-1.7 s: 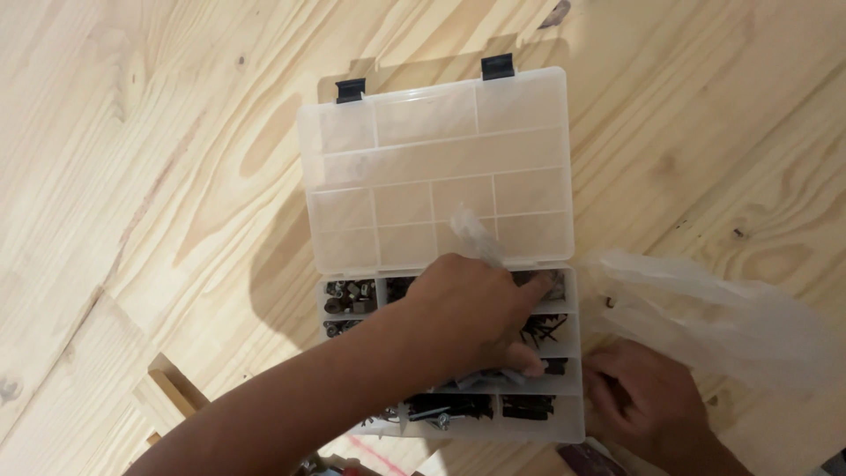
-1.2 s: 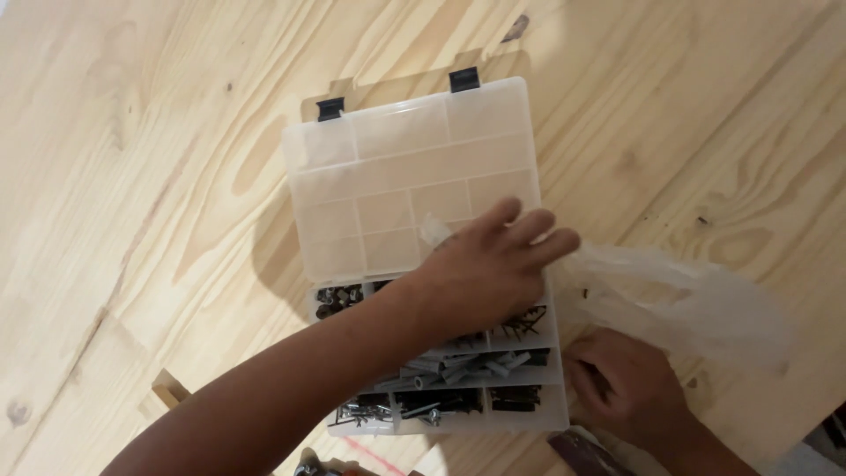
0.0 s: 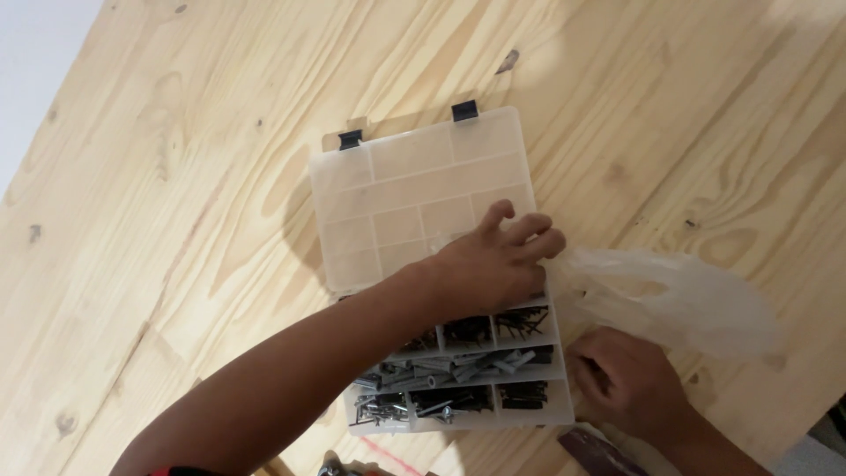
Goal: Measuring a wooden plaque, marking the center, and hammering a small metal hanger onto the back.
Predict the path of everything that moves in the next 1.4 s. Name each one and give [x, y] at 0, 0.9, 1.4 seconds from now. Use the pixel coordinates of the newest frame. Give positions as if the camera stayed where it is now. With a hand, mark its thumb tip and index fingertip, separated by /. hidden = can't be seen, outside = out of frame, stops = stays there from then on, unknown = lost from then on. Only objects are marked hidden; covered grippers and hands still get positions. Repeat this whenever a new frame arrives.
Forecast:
left hand: [533, 281]/[521, 282] [438, 363]/[454, 355] outside
right hand: [572, 357]/[571, 359] [577, 360]/[574, 363] [588, 346]/[588, 336]

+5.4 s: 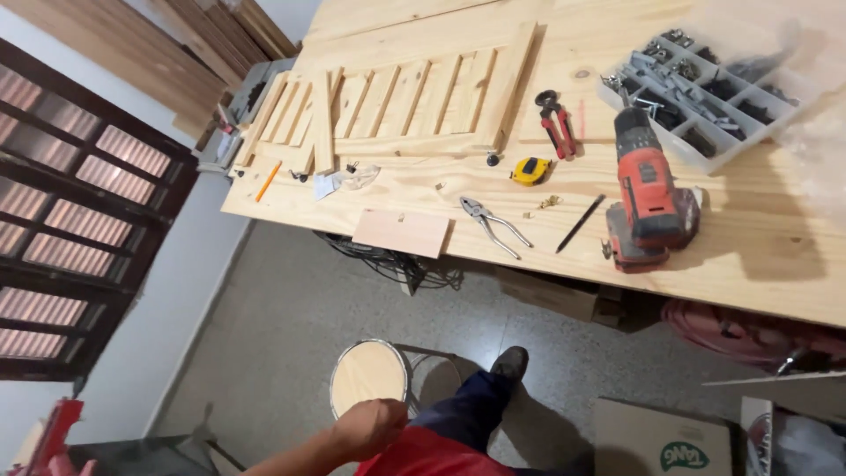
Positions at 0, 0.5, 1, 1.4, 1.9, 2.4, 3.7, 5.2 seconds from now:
claw hammer with wooden handle: hidden hidden hidden [480, 285] [471, 288] [479, 290] [463, 276] [444, 247]
left hand: [403, 426]/[396, 433] [399, 344]/[398, 352] [381, 215]/[384, 214] [382, 207]/[387, 204] [394, 212]/[394, 207] [391, 213]/[389, 206] [386, 210]/[371, 209] [380, 210]/[373, 202]

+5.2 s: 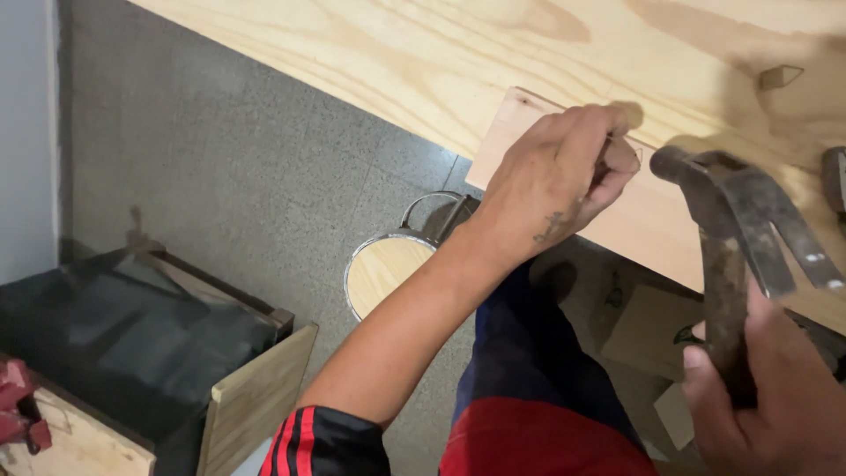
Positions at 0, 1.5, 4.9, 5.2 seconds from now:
light wooden plaque: [632, 201] [632, 201] outside [122, 451]
claw hammer with wooden handle: [726, 271] [721, 274] [150, 373] [71, 405]
small brass triangle hanger: [637, 159] [633, 159] outside [133, 449]
left hand: [600, 149]/[619, 148] [607, 151]/[621, 137] outside [147, 442]/[128, 467]
right hand: [694, 356]/[718, 294] [690, 349]/[743, 263] [184, 392]/[184, 378] [82, 414]/[82, 397]

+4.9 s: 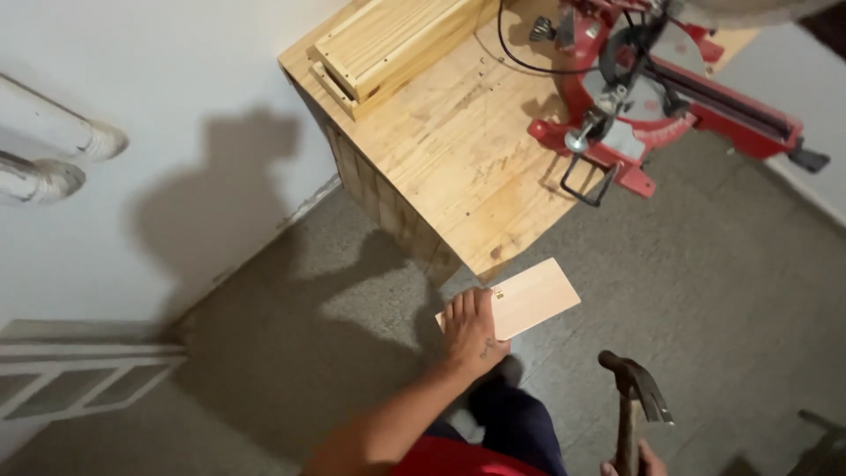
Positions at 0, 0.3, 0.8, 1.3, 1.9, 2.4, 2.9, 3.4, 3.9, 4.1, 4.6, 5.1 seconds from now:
light wooden plaque: [510, 304] [525, 259] [521, 294] [452, 243] [441, 214] [441, 207] [440, 195] [441, 199] [441, 205] stops
claw hammer with wooden handle: [629, 416] [640, 324] [654, 281] [575, 284] [523, 232] [509, 185] [499, 213] [450, 255] [437, 241] [437, 232] stops
small brass triangle hanger: [500, 294] [512, 257] [485, 251] [457, 244] [448, 220] [450, 213] stops
left hand: [501, 338]/[489, 296] [524, 298]/[504, 259] [507, 323]/[498, 273] [442, 234]/[456, 227] [413, 220]/[450, 196] [411, 220]/[450, 189] [430, 214]/[450, 189] [439, 201]/[441, 195] [432, 207]/[441, 200] [429, 209]/[439, 201] [436, 198]/[441, 196] [431, 209]/[436, 202]
right hand: [601, 455]/[614, 460] [641, 365]/[645, 346] [674, 316]/[659, 284] [581, 320]/[582, 290] [512, 258]/[535, 241] [499, 209]/[520, 194] [478, 227]/[491, 231] [421, 268]/[457, 257] [410, 259]/[448, 242] [411, 251]/[445, 232] stops

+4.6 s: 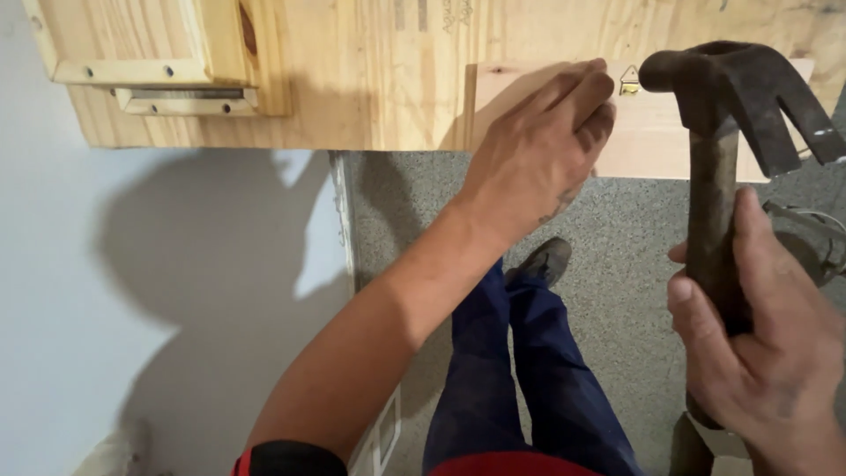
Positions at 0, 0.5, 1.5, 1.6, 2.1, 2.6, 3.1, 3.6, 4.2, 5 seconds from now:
claw hammer with wooden handle: [713, 192] [704, 192] [705, 185] [728, 196] [692, 186] [734, 206] [695, 191] [705, 203] [718, 206] [685, 196]
left hand: [610, 116]/[612, 98] [601, 138]/[604, 118] [596, 138]/[604, 116] [604, 128]/[603, 121] [597, 138]/[605, 127] [600, 141]/[607, 115] [594, 136]/[608, 120] [609, 141]/[613, 112] [601, 139]/[612, 106] [610, 142]/[606, 114]
right hand: [681, 279]/[755, 198] [677, 276]/[733, 191] [675, 274]/[720, 177] [684, 295]/[761, 200] [666, 265]/[711, 180] [688, 287]/[762, 210] [669, 268]/[725, 185] [673, 289]/[743, 214] [679, 288]/[753, 219] [665, 279]/[719, 195]

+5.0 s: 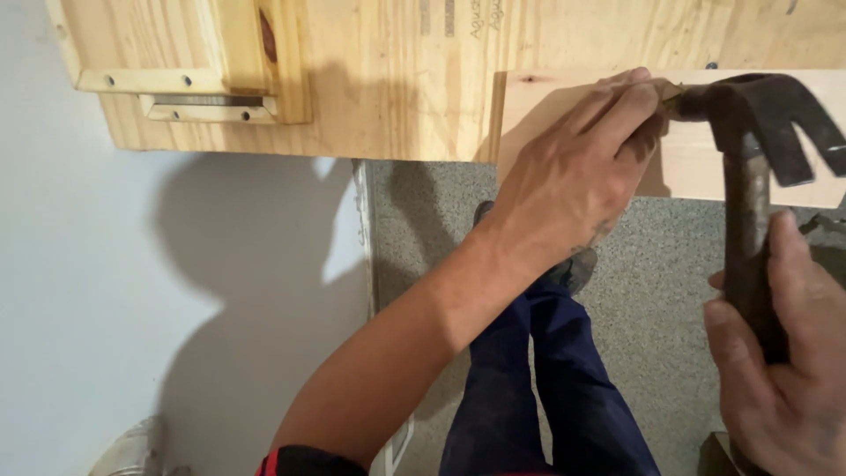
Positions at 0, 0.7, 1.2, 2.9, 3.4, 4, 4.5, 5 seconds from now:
claw hammer with wooden handle: [747, 222] [762, 222] outside outside stops
left hand: [657, 154]/[654, 123] [655, 154]/[663, 113] [647, 153]/[663, 113] [631, 145]/[673, 101] [653, 143]/[673, 103] [647, 144]/[672, 104] [645, 149]/[674, 104] [654, 138]/[679, 103]
right hand: [714, 310]/[786, 221] [725, 306]/[779, 204] [748, 265]/[781, 277] unknown

